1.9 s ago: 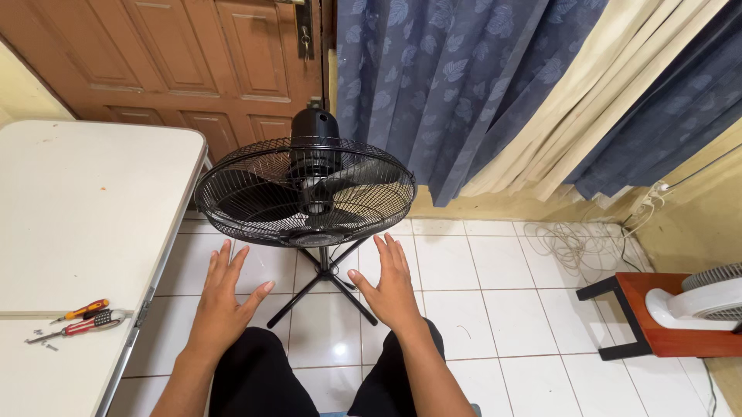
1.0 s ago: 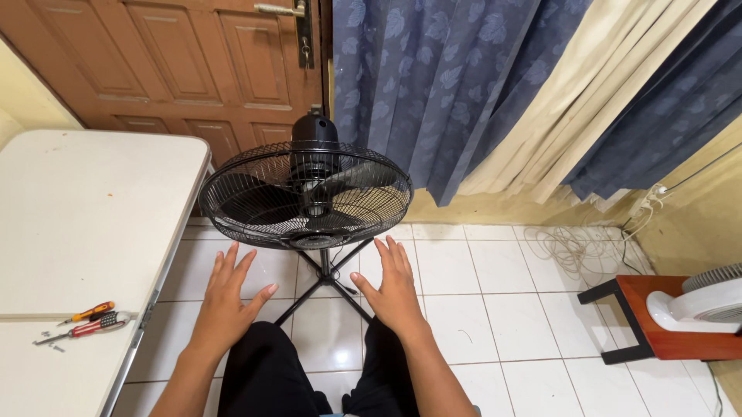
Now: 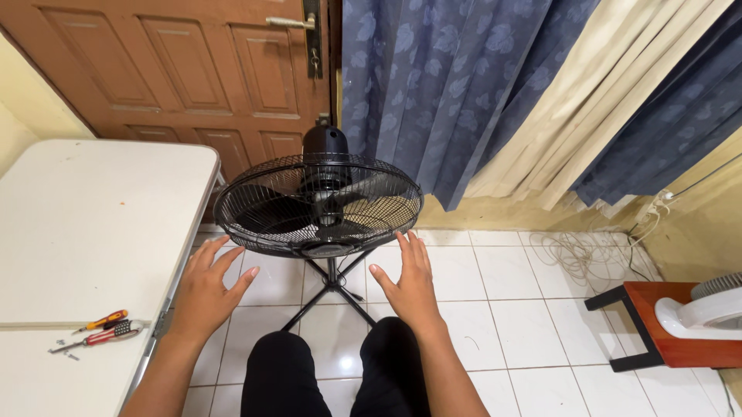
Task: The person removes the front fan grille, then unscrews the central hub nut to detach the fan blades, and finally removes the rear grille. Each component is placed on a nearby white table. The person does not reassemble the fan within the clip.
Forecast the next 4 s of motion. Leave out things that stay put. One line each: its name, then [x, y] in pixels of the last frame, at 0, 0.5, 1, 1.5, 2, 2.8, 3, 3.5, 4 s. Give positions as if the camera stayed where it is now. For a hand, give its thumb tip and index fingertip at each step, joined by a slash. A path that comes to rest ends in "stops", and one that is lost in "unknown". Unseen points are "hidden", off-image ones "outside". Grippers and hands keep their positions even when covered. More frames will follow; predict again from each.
black wire front fan grille: [320, 215] [320, 215] [320, 215] [312, 213] [309, 216] [307, 220] [301, 219] [306, 216] [319, 218]
left hand: [255, 271]/[241, 249] [254, 247]/[240, 230] [256, 240]/[208, 196] [248, 237]/[223, 210] [240, 234]/[226, 214] [243, 236]/[228, 208] [258, 212]/[246, 184] [291, 177]/[290, 167] [280, 180]/[280, 172]
right hand: [372, 268]/[400, 233] [376, 241]/[409, 207] [386, 208]/[414, 178] [377, 206]/[411, 172] [303, 186]/[305, 166] [331, 189]/[332, 169] [326, 183]/[326, 168] [348, 190]/[347, 168] [402, 200]/[406, 184]

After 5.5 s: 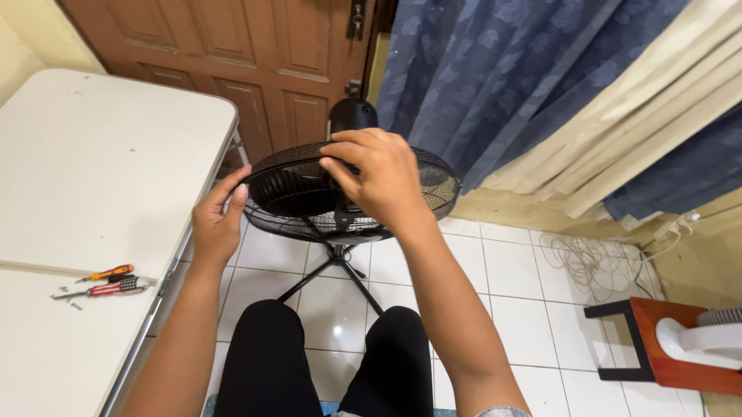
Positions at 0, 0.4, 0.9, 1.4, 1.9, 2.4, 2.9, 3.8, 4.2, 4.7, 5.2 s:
left hand: [245, 188]/[246, 172] [244, 209]/[244, 202] [238, 206]/[251, 207] [236, 197]/[239, 203] [223, 194]/[235, 206] [231, 203]/[235, 209] [234, 192]/[228, 203] [259, 214]/[235, 155] [303, 220]/[281, 144] [291, 218]/[268, 148] [314, 215]/[299, 122]
right hand: [323, 160]/[328, 150] [332, 160]/[337, 152] [332, 161]/[337, 153] [332, 158]/[336, 151] [331, 157]/[335, 150] [334, 156]/[336, 150] [333, 152]/[338, 147] [327, 154]/[330, 148] [327, 155]/[331, 148] [432, 172]/[439, 147] [411, 191]/[434, 159]

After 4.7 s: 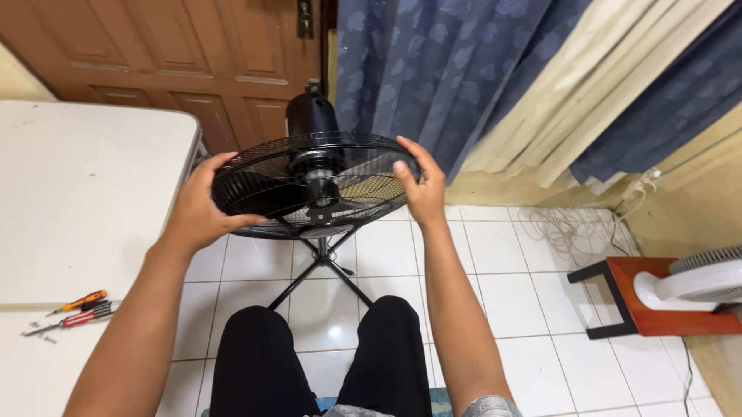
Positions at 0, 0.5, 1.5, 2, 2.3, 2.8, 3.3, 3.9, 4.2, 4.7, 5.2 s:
left hand: [263, 221]/[233, 154] [284, 213]/[258, 124] [290, 207]/[272, 135] [290, 209]/[270, 136] [290, 209]/[271, 137] [285, 208]/[265, 140] stops
right hand: [393, 159]/[398, 135] [377, 180]/[395, 147] [426, 173]/[416, 174] [410, 166]/[407, 169] [406, 156]/[403, 174] [410, 146]/[400, 163] [419, 150]/[412, 170] [413, 161]/[414, 173] stops

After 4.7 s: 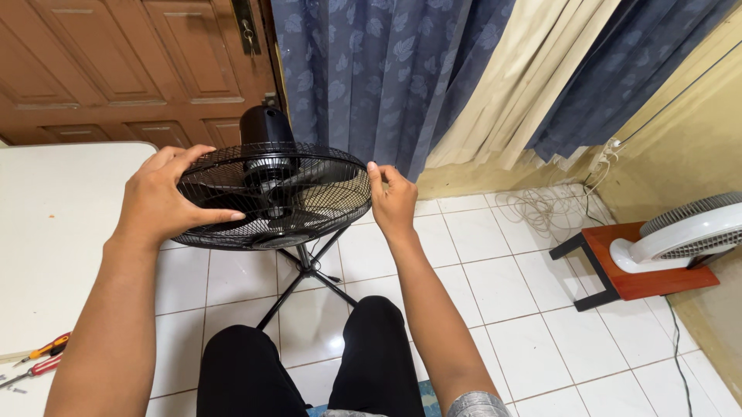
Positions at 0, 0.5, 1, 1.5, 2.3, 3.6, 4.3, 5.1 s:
right hand: [371, 165]/[372, 171] [370, 160]/[372, 169] [371, 163]/[373, 175] [391, 162]/[373, 165] [368, 204]/[355, 199] [365, 204]/[353, 208] [362, 208]/[353, 209] [369, 205]/[363, 206]

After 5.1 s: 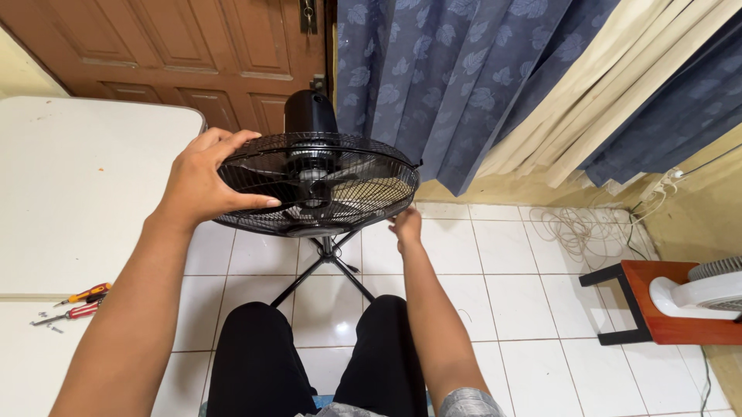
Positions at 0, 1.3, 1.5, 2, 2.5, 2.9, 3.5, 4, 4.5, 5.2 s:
left hand: [273, 203]/[255, 137] [218, 210]/[210, 177] [193, 198]/[204, 181] [248, 227]/[279, 230] [280, 223]/[292, 226] [271, 216]/[281, 214] [263, 217]/[276, 217] [271, 218]/[277, 218] [269, 217]/[271, 216] [249, 203]/[266, 202]
right hand: [398, 205]/[391, 205] [428, 166]/[417, 168] [430, 167]/[420, 169] [438, 173]/[427, 175] [443, 173]/[431, 174] [443, 174]/[432, 166] [440, 171]/[428, 165] [441, 174]/[427, 171] [442, 178]/[428, 174] [440, 181]/[429, 172]

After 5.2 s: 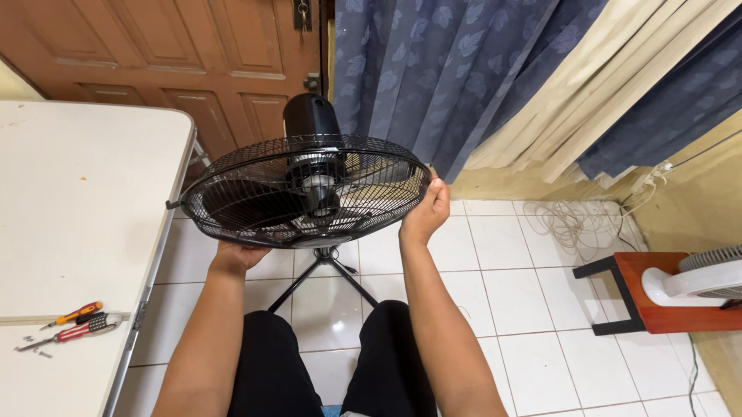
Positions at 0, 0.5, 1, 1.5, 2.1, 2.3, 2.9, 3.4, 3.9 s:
black wire front fan grille: [307, 200] [306, 199] [306, 194] [304, 196] [308, 195] [307, 197] [310, 209] [304, 237] [291, 250]
left hand: [243, 207]/[261, 206] [243, 221]/[243, 226] [148, 198]/[199, 185] [167, 194]/[191, 177] [173, 196]/[196, 179] [173, 198]/[196, 180] [170, 213]/[176, 192] [144, 249]/[176, 253] [114, 272]/[156, 271]
right hand: [439, 180]/[427, 172] [438, 178]/[425, 171] [438, 176]/[425, 169] [436, 174]/[421, 168] [439, 175]/[425, 166] [439, 175]/[424, 167] [442, 187]/[427, 179] [451, 203]/[434, 198] [440, 219]/[431, 199]

